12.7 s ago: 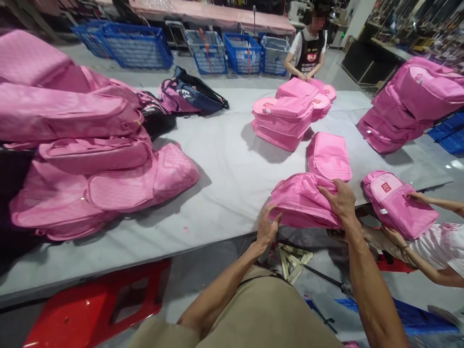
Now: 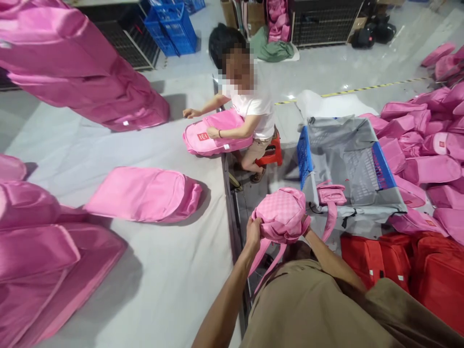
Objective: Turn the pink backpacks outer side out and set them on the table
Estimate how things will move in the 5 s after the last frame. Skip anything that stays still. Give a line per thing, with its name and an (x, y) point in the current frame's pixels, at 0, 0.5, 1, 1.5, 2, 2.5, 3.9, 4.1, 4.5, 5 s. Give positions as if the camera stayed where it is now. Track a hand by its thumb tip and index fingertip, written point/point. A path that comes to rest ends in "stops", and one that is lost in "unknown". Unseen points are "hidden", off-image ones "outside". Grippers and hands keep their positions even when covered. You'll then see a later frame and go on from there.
pink checkered backpack: (281, 215) (280, 226) (284, 226) (289, 224) (293, 225) (292, 227) (300, 235) (291, 233) stops
left hand: (263, 219)/(260, 217) (267, 251)/(261, 238) (269, 255)/(270, 247) (276, 258)/(263, 237) (274, 243)/(260, 222) unknown

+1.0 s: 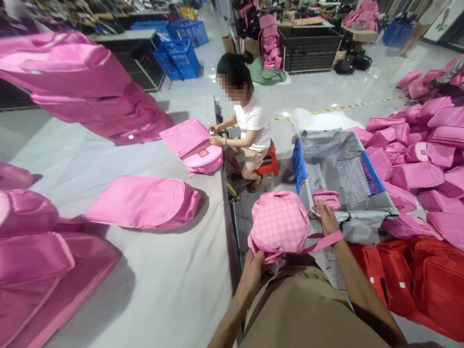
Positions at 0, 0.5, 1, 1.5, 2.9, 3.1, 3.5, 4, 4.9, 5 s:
pink checkered backpack: (279, 224) (285, 223) (288, 223) (287, 226) (295, 231) (287, 232) (285, 230) (286, 229) (270, 213) (267, 214)
left hand: (265, 251)/(267, 245) (273, 256)/(260, 238) (270, 239)/(257, 222) unknown
right hand: (320, 202)/(313, 201) (294, 201)/(293, 198) (291, 188)/(290, 192) (300, 202)/(294, 202) (302, 218)/(304, 218) (290, 229)/(300, 211) (288, 223)/(296, 221) unknown

